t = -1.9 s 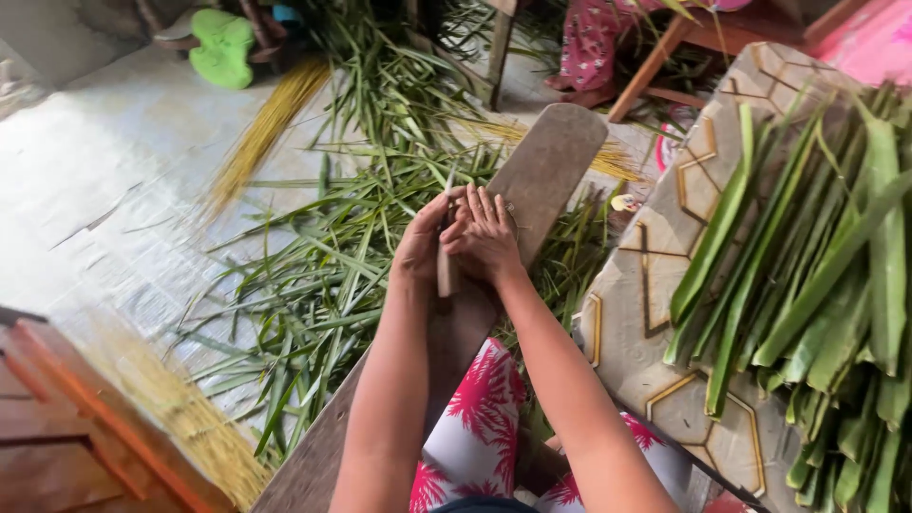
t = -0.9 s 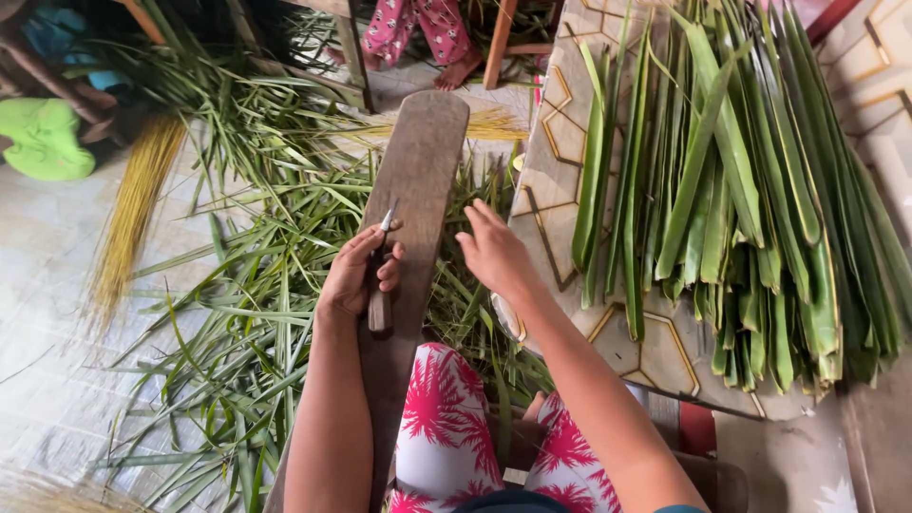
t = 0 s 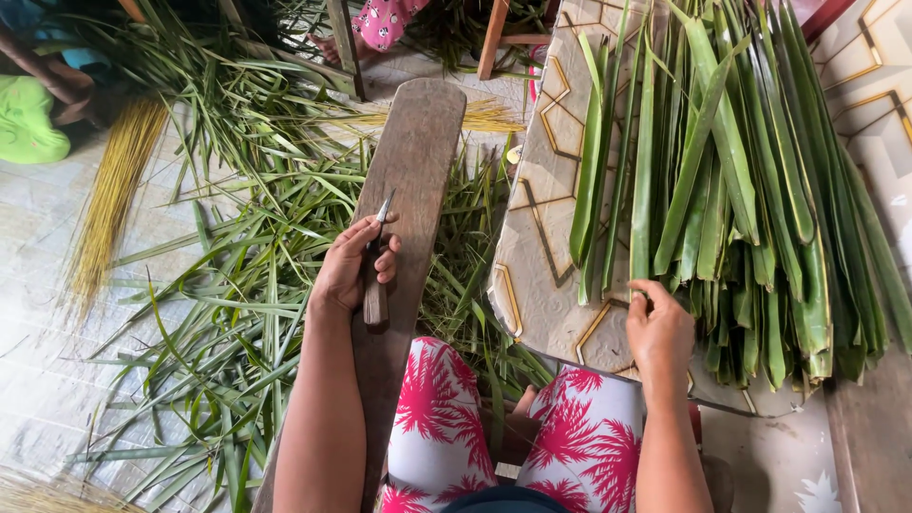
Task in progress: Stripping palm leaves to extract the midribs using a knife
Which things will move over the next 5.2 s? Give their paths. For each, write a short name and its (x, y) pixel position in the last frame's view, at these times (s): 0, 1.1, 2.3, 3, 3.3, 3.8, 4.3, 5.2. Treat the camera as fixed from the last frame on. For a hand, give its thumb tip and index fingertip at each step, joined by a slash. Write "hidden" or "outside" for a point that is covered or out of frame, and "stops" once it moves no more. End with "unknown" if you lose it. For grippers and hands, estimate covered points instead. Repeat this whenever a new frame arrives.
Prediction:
narrow green palm leaf: (643, 171) (641, 167) (622, 194) (637, 171) (646, 171) (631, 174) stops
right hand: (639, 301)/(629, 290) (654, 279)/(657, 281) (608, 309)/(618, 298) (621, 294)/(617, 278) (629, 293)/(613, 279) (616, 309)/(635, 284) (587, 289)/(601, 284) (647, 276)/(658, 253)

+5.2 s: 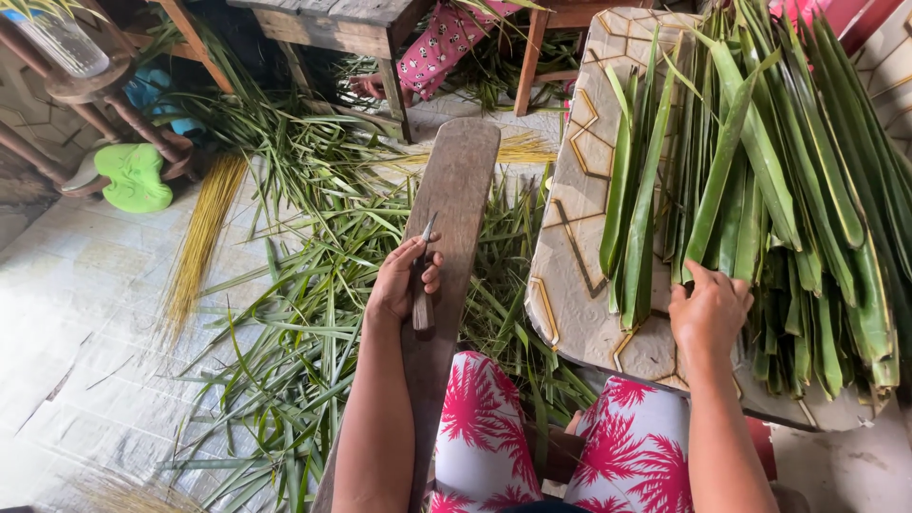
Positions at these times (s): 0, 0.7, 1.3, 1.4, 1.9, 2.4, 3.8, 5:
palm leaf with bent tip: (717, 171) (749, 180) (711, 170) (678, 178) (652, 197) (697, 154) (501, 305) (501, 305)
right hand: (679, 289)/(689, 265) (743, 275)/(743, 263) (690, 287)/(713, 259) (697, 296)/(713, 267) (697, 299)/(703, 279) (688, 267)/(704, 238) (533, 291)/(528, 271) outside

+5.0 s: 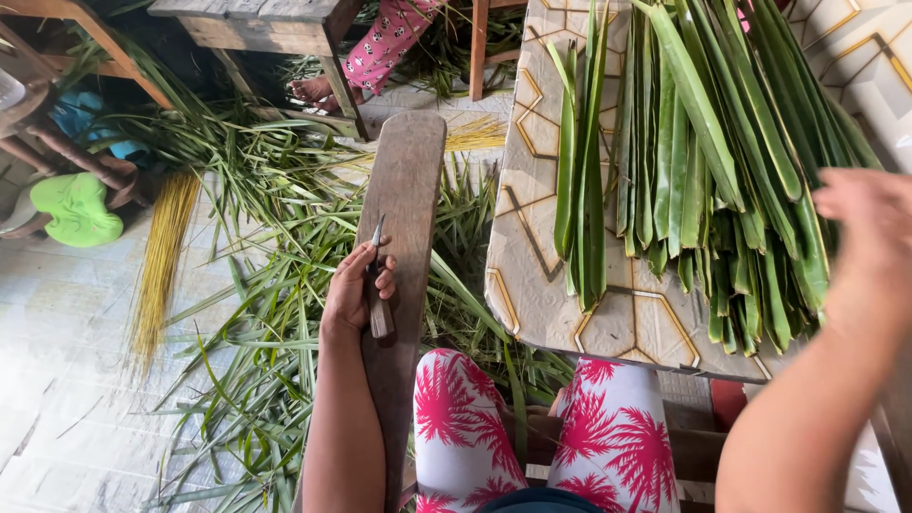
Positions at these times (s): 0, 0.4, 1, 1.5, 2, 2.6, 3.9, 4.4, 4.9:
broad green palm leaf: (703, 114) (699, 104) (674, 130) (642, 167) (668, 174) (638, 152) (595, 194) stops
yellow-green palm leaf with thin midrib: (767, 121) (767, 121) (767, 121) (767, 121) (767, 121) (767, 121) (767, 121) (746, 107) (703, 102)
right hand: (838, 185)/(840, 179) (734, 194)/(751, 198) (684, 223)/(684, 225) (620, 288)/(622, 291) (697, 268)/(680, 262) (616, 267)/(605, 238) (759, 258)/(784, 245) (747, 193)/(764, 190) (790, 157)/(787, 161)

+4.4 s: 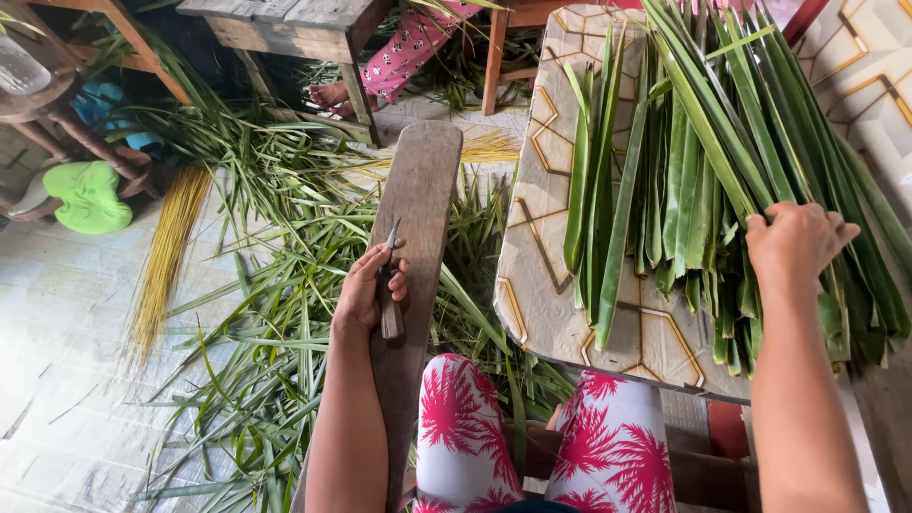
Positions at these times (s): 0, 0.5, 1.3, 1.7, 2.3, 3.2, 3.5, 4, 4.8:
wooden-handled knife: (389, 284) (389, 283) (389, 283) (388, 282) (404, 275) (393, 265) (391, 254) (429, 281) (439, 283)
yellow-green palm leaf with thin midrib: (762, 135) (720, 128) (695, 132) (687, 110) (359, 171) (330, 193) (314, 172) (336, 160) (340, 196)
left hand: (384, 250)/(398, 243) (384, 249)/(399, 242) (384, 248)/(399, 241) (384, 248)/(399, 239) (407, 243)/(417, 240) (389, 232)/(388, 237) (394, 228)/(392, 230) (426, 246)/(429, 222) (435, 252)/(440, 235)
right hand: (759, 219)/(775, 217) (803, 186)/(800, 190) (755, 195)/(747, 201) (751, 195)/(743, 191) (448, 282)/(459, 282) (431, 253)/(432, 263) (444, 247)/(447, 255) (460, 221)/(459, 231) (455, 227)/(463, 231)

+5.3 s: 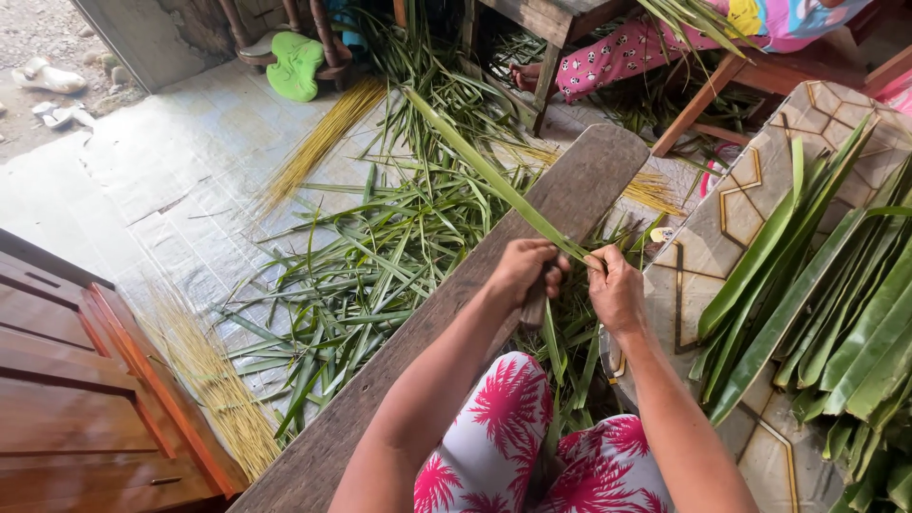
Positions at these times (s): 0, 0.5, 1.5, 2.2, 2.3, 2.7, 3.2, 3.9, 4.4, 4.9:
wooden-handled knife: (540, 286) (525, 277) (511, 269) (392, 231) (388, 230) (301, 212) (367, 214) (538, 260) (544, 262) (547, 270)
yellow-green palm leaf with thin midrib: (496, 178) (471, 174) (475, 175) (447, 214) (446, 212) (438, 224) (597, 161) (641, 125) (568, 121) (522, 126)
left hand: (550, 249)/(558, 243) (528, 232)/(536, 226) (519, 228)/(524, 226) (392, 190)/(395, 187) (389, 188)/(393, 186) (293, 173)/(297, 172) (363, 171)/(358, 180) (553, 224)/(557, 224) (558, 232)/(569, 218) (562, 241)/(572, 228)
right hand: (589, 258)/(589, 264) (579, 289)/(579, 238) (569, 269)/(563, 261) (570, 284)/(561, 278) (569, 285)/(560, 281) (574, 283)/(566, 286) (617, 246)/(627, 237) (631, 241)/(624, 228) (598, 244)/(591, 232) (574, 252)/(573, 242)

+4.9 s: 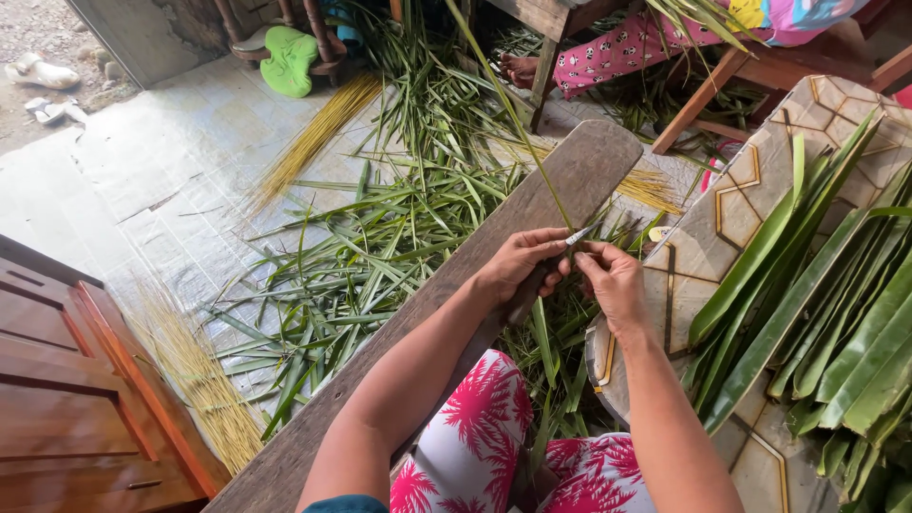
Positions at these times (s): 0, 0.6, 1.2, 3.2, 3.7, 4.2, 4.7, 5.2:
wooden-handled knife: (543, 272) (542, 276) (547, 276) (508, 261) (510, 259) (507, 263) (513, 261) (518, 269)
yellow-green palm leaf with thin midrib: (519, 125) (505, 128) (503, 128) (525, 175) (526, 167) (529, 167) (533, 170) (543, 138)
left hand: (559, 243)/(569, 230) (562, 249)/(571, 238) (568, 246)/(569, 239) (533, 230)/(537, 226) (533, 231)/(536, 226) (531, 231)/(542, 229) (539, 230)/(542, 227) (547, 243)/(556, 236)

